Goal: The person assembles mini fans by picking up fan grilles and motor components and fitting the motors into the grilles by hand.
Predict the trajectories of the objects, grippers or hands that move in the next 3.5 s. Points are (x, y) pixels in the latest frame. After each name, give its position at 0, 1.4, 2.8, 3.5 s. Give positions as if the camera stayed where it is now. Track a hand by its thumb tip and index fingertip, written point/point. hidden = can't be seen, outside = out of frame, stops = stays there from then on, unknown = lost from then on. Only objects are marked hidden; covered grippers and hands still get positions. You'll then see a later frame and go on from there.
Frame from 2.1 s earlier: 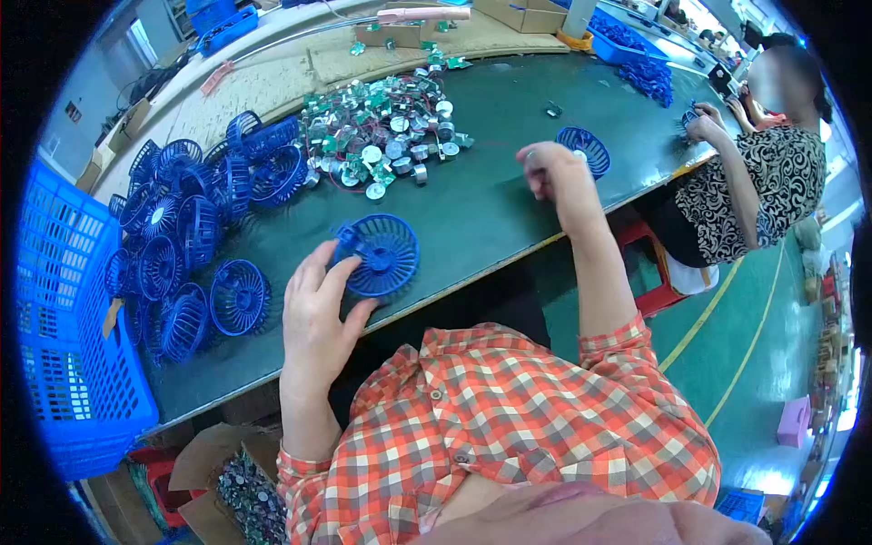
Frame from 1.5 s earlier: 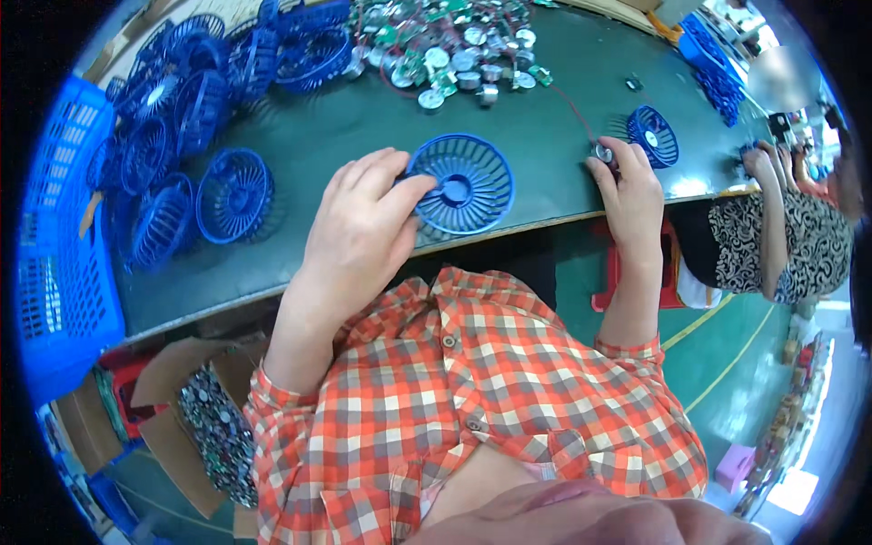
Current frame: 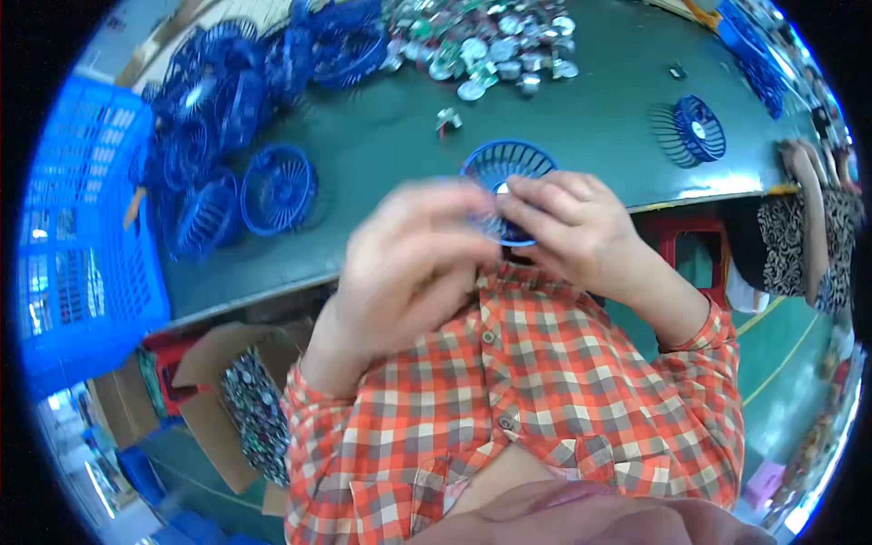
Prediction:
blue fan grille: (510, 191) (768, 142) stops
silver motor with wired circuit board: (505, 189) (685, 109) hidden hidden
blue fan grille: (278, 189) (278, 189) (274, 179) (380, 166)
silver motor with wired circuit board: hidden hidden (542, 113) (585, 163)
left hand: (468, 264)/(484, 244) (422, 542)/(531, 476) (309, 202)/(298, 179) (369, 164)/(362, 119)
right hand: (527, 248)/(505, 202) (483, 24)/(502, 20) (546, 117)/(549, 108) (595, 168)/(607, 156)

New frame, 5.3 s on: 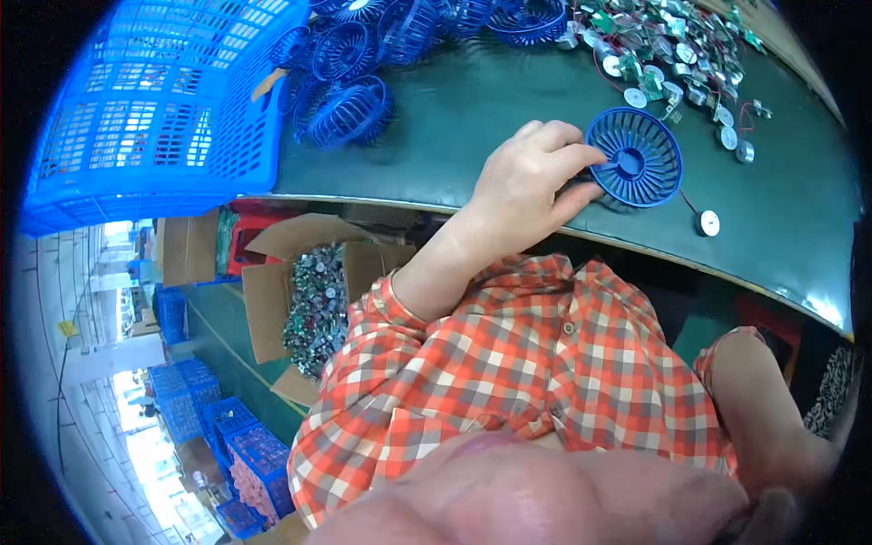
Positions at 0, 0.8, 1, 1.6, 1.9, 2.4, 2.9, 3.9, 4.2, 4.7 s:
blue fan grille: (632, 157) (696, 197) (687, 207) (710, 250) (709, 246) (680, 232) (683, 228) (820, 253) stops
silver motor with wired circuit board: (707, 223) (707, 223) (707, 223) (697, 220) (669, 244) (684, 232) (694, 232) (803, 233) stops
blue fan grille: (347, 112) (347, 112) (347, 112) (347, 112) (347, 112) (347, 112) (347, 112) (424, 74) (497, 66) (635, 189)
silver motor with wired circuit board: hidden hidden hidden hidden hidden hidden hidden (755, 176) (755, 176) (772, 162)
left hand: (630, 210)/(641, 182) (643, 212)/(659, 197) (620, 210)/(643, 197) (618, 229)/(644, 221) (619, 231)/(647, 221) (640, 233)/(664, 222) (647, 234)/(667, 226) (369, 91)/(395, 37) (417, 59)/(478, 7) (630, 136)/(650, 119)

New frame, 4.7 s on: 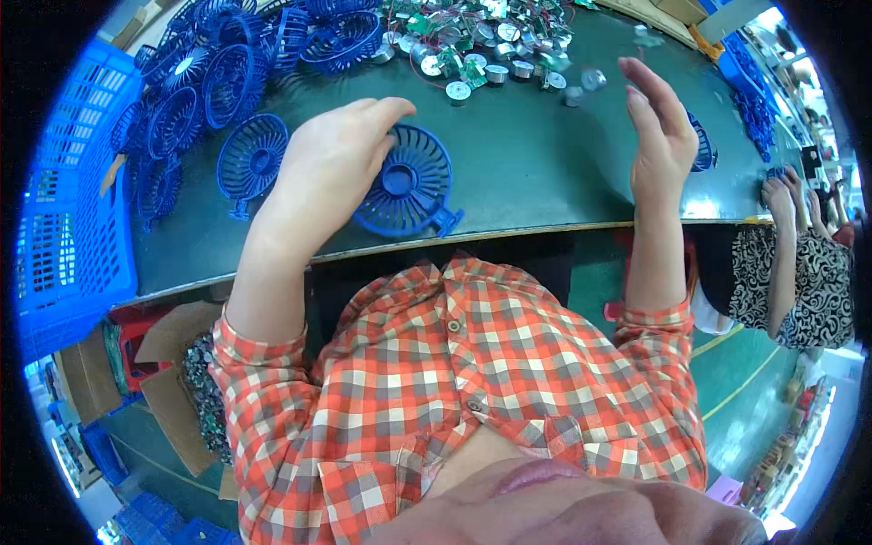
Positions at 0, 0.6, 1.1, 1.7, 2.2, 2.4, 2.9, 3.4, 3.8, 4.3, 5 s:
blue fan grille: (402, 180) (398, 140) (393, 147) (420, 172) (409, 152) (414, 150) (479, 207) (469, 222) (453, 226) (461, 226) (633, 131)
silver motor with wired circuit board: (593, 80) (642, 108) (615, 108) (599, 107) (634, 80) (682, 74) (627, 159) (512, 192) (488, 211) (483, 209) (647, 127)
blue fan grille: (255, 158) (255, 158) (255, 158) (255, 158) (255, 158) (255, 158) (255, 158) (255, 158) (255, 158) (255, 158) (306, 159)
left hand: (387, 135)/(406, 110) (443, 209)/(461, 166) (392, 208)/(404, 181) (380, 195)/(389, 188) (376, 183)/(383, 172) (365, 182)/(372, 169) (429, 216)/(437, 196) (426, 219)/(439, 203) (433, 221)/(442, 205) (427, 218)/(437, 202) (336, 193)/(351, 167)
right hand: (625, 95)/(625, 62) (639, 105)/(643, 74) (611, 117)/(602, 95) (591, 107)/(584, 83) (664, 76)/(653, 62) (677, 70)/(679, 53) (620, 164)/(628, 146) (518, 206)/(513, 171) (500, 223)/(481, 198) (496, 267)/(482, 216) (630, 138)/(641, 106)

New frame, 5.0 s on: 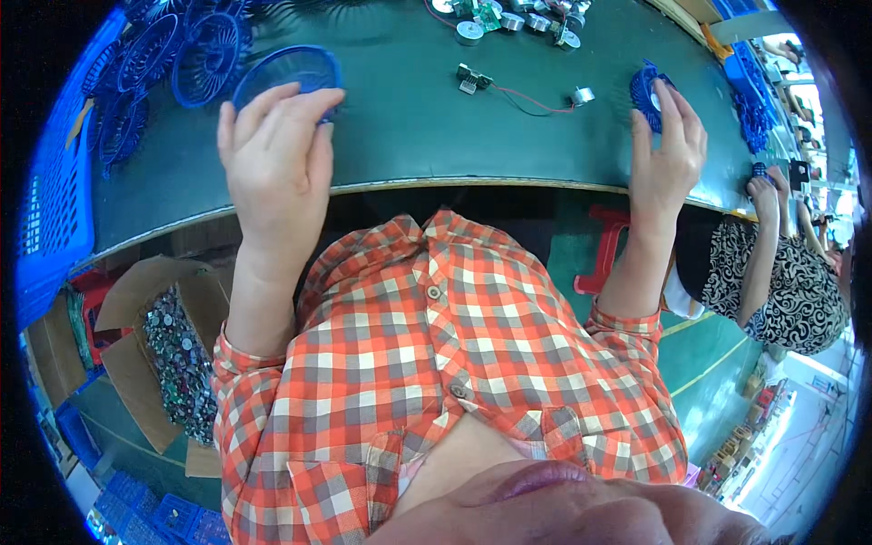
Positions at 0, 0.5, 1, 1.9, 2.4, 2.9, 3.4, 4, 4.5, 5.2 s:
blue fan grille: (289, 84) (395, 82) (443, 127) (449, 142) (459, 143) (655, 105) (683, 117) stops
silver motor with wired circuit board: (582, 97) (588, 122) (657, 82) (458, 140) (452, 143) (654, 105) (682, 118) stops
blue fan grille: (208, 60) (208, 60) (208, 60) (208, 60) (208, 60) (210, 80) (306, 65) stops
silver motor with wired circuit board: hidden hidden hidden hidden hidden hidden (473, 35) (651, 121) (603, 112) (597, 107)
left hand: (317, 127)/(338, 98) (332, 142)/(339, 105) (373, 163)/(391, 141) (390, 161)/(403, 144) (388, 161)/(404, 142) (229, 109)/(219, 89) (335, 143)/(347, 110) (175, 532)/(174, 530) (190, 540)/outside (150, 485)/(132, 505)
right hand: (635, 110)/(651, 81) (582, 137)/(589, 115) (649, 78)/(659, 73) (472, 158)/(455, 122) (460, 216)/(452, 150) (625, 110)/(641, 83) (476, 48)/(477, 27) (637, 105)/(643, 107) (585, 106)/(599, 101) (589, 109)/(600, 103)

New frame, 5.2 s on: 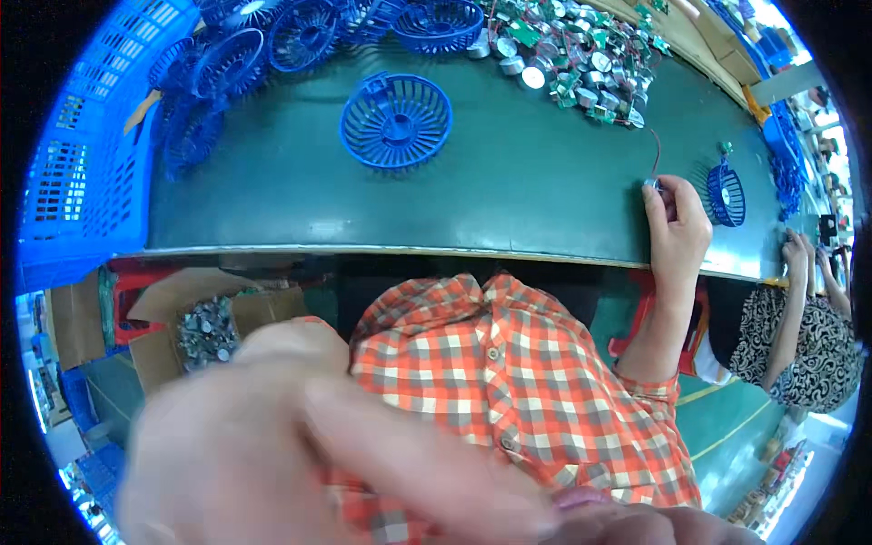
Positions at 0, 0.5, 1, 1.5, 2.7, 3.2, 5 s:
blue fan grille: (396, 121) (396, 121) (556, 168) (575, 202) (577, 204) (715, 185) (790, 259)
silver motor with wired circuit board: (653, 187) (649, 187) (648, 186) (579, 200) (564, 198) (714, 184) hidden
blue fan grille: hidden hidden hidden hidden hidden (360, 37) (546, 182)
left hand: (217, 506)/(198, 527) (377, 156)/(400, 116) (485, 177)/(515, 150) (513, 207)/(534, 192) (500, 184)/(518, 163) (377, 32)/(383, 21) (470, 196)/(496, 178)
right hand: (645, 188)/(656, 182) (646, 186)/(658, 179) (645, 186)/(654, 179) (578, 214)/(580, 185) (569, 255)/(566, 204) (698, 195)/(711, 173) (617, 148)/(612, 121)

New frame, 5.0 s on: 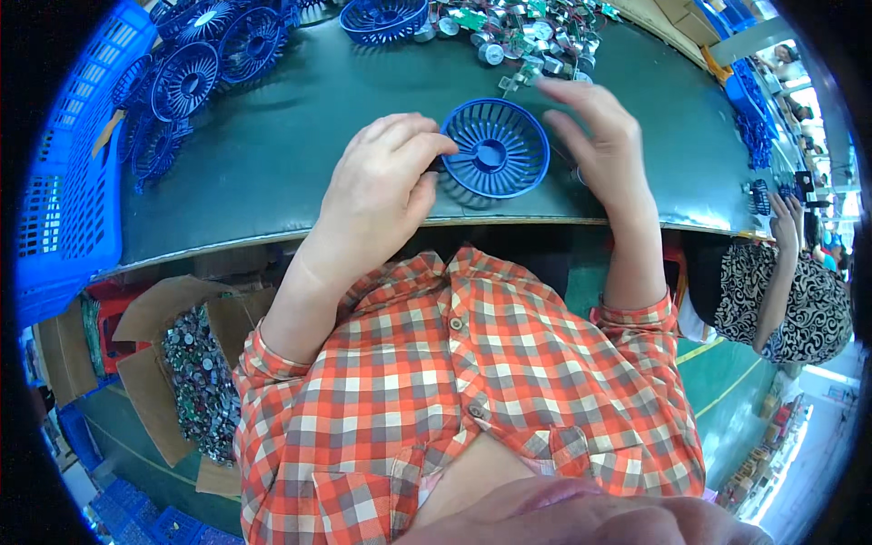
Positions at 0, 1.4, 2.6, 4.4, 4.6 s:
blue fan grille: (495, 147) (497, 182) (625, 136) (661, 140) (661, 140)
silver motor with wired circuit board: (580, 174) (501, 183) (619, 141) (657, 143) (657, 143)
blue fan grille: (384, 18) hidden (373, 46) (479, 171) (486, 176)
silver motor with wired circuit board: hidden hidden hidden (591, 140) (606, 149)
left hand: (421, 171)/(444, 149) (435, 188)/(455, 174) (372, 48)/(384, 30) (413, 190)/(432, 166) (417, 189)/(435, 169)
right hand: (566, 108)/(558, 82) (506, 202)/(497, 173) (598, 167)/(613, 140) (589, 136)/(596, 123) (607, 147)/(611, 142)

